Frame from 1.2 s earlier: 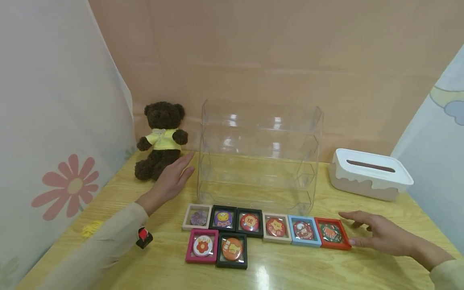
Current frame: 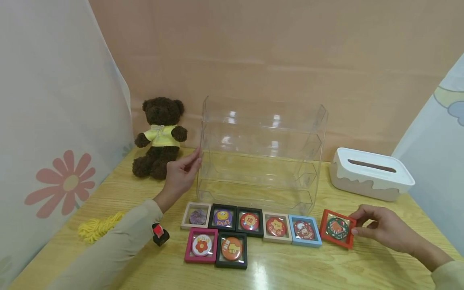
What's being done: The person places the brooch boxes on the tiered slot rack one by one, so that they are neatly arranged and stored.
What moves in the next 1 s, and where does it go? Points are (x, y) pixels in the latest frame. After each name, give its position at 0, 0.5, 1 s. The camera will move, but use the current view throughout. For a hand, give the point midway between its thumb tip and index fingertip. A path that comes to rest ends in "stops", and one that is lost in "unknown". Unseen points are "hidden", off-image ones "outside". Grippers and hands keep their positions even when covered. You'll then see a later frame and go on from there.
red brooch box: (338, 229) (341, 207) (328, 166)
right hand: (358, 230) (369, 211) (359, 177)

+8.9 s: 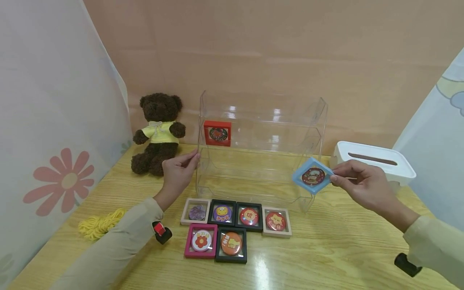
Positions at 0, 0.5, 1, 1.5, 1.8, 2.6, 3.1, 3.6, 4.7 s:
light blue brooch box: (313, 176) (299, 153) (280, 138) (265, 131) (259, 126) (248, 133) (244, 135) stops
right hand: (339, 180) (324, 156) (304, 139) (287, 130) (281, 126) (266, 130) (259, 131) (259, 130) (266, 190)

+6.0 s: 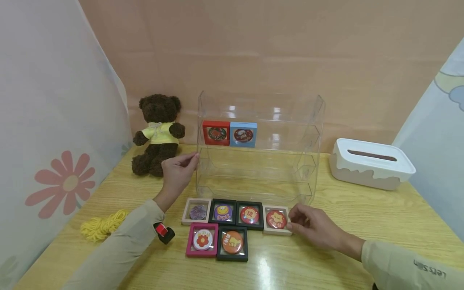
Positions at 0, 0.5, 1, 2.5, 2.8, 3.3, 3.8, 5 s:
beige brooch box with red and yellow star badge: (277, 220) (277, 221) (279, 223) (283, 213) (286, 201) (287, 185) (288, 156) (285, 129)
right hand: (293, 227) (293, 222) (292, 222) (301, 210) (306, 200) (308, 185) (310, 158) (308, 130)

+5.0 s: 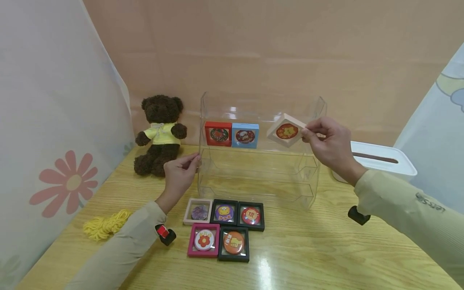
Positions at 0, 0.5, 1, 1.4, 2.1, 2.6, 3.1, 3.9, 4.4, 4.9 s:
beige brooch box with red and yellow star badge: (286, 130) (283, 129) (279, 131) (275, 135) stops
right hand: (309, 131) (306, 128) (299, 131) (294, 132) (290, 133) (288, 132) (290, 133) (283, 177) (276, 210) (266, 216)

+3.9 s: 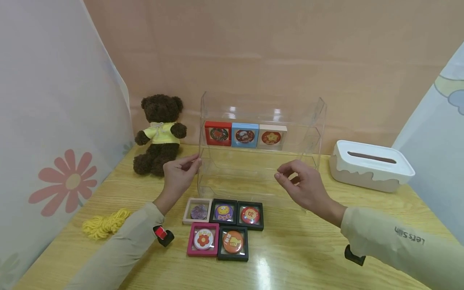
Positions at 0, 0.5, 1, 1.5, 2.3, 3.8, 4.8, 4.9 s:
black brooch box with red badge: (249, 215) (249, 215) (249, 215) (251, 215) (252, 216) (256, 209) (264, 198) (264, 197)
right hand: (282, 176) (275, 210) (266, 216) (266, 216) (265, 220) (271, 208) (281, 197) (282, 196)

